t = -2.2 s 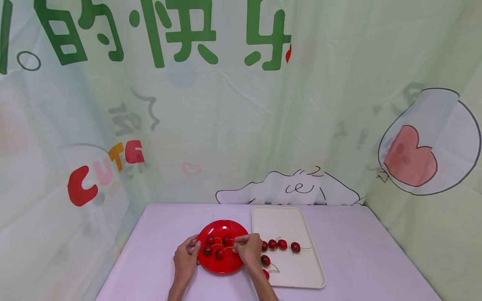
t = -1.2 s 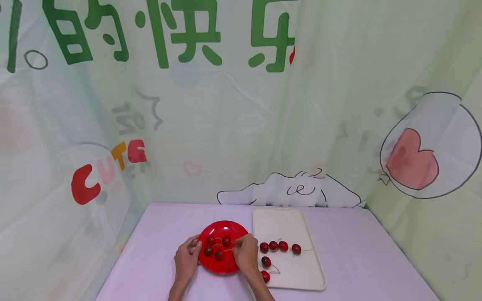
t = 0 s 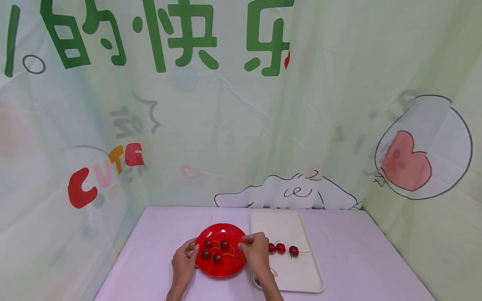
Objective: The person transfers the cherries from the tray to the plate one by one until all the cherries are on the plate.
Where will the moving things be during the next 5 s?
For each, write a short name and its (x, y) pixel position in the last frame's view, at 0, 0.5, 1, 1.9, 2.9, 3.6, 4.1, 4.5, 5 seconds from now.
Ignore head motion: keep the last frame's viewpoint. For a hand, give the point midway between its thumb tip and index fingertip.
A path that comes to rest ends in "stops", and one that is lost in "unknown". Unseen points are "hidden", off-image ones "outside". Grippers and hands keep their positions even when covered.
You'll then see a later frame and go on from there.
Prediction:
right hand: (252, 239) (268, 243) (281, 244) (287, 264) (284, 271) (286, 264) (287, 262) stops

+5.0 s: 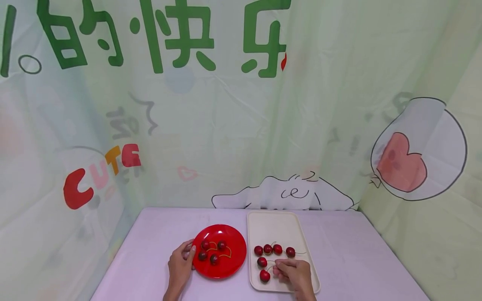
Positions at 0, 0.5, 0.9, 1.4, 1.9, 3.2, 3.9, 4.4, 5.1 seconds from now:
pair of red cherries with joined stems: (264, 269) (264, 267) (264, 264) (262, 262) (258, 260) (248, 257) (243, 257) (239, 256) (234, 254)
right hand: (287, 261) (287, 261) (287, 260) (285, 258) (282, 256) (273, 253) (267, 253) (263, 251) (260, 247)

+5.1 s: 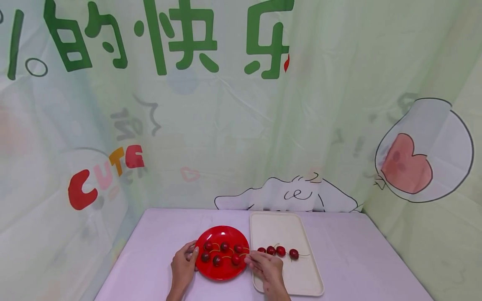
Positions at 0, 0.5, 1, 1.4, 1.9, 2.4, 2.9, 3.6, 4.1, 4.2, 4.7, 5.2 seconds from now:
right hand: (263, 249) (260, 248) (259, 248) (258, 250) (258, 253) (258, 254) (260, 254) (266, 252) (280, 248) (284, 247) (310, 246) (322, 248)

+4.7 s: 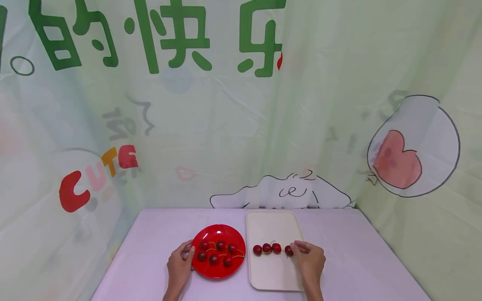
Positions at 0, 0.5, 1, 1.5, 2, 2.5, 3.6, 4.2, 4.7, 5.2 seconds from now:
right hand: (305, 243) (317, 244) (318, 247) (315, 249) (316, 251) (315, 251) (312, 249) (312, 247) (311, 246) (309, 243)

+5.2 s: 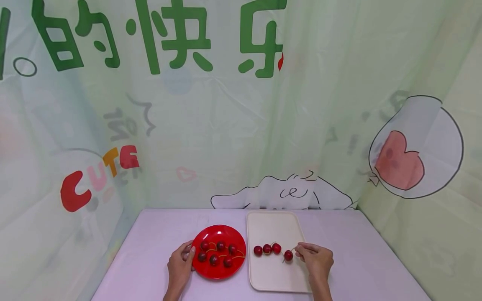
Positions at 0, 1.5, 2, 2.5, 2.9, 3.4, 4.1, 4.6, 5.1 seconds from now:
single red cherry with stem: (288, 255) (286, 251) (280, 248) (269, 243) (263, 242) (258, 241) (248, 239) (242, 239) (239, 240)
right hand: (310, 244) (309, 242) (303, 240) (293, 239) (285, 239) (281, 239) (270, 236) (264, 237) (261, 237)

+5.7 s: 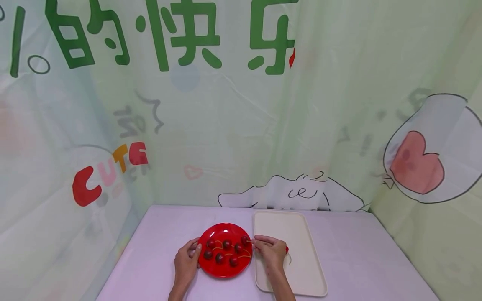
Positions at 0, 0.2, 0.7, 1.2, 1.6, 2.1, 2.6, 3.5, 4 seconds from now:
single red cherry with stem: (246, 241) (245, 240) (243, 240) (242, 240) (241, 240) (231, 236) stops
right hand: (265, 237) (265, 237) (264, 239) (264, 242) (265, 243) (271, 243) (288, 243) (309, 246) (309, 252)

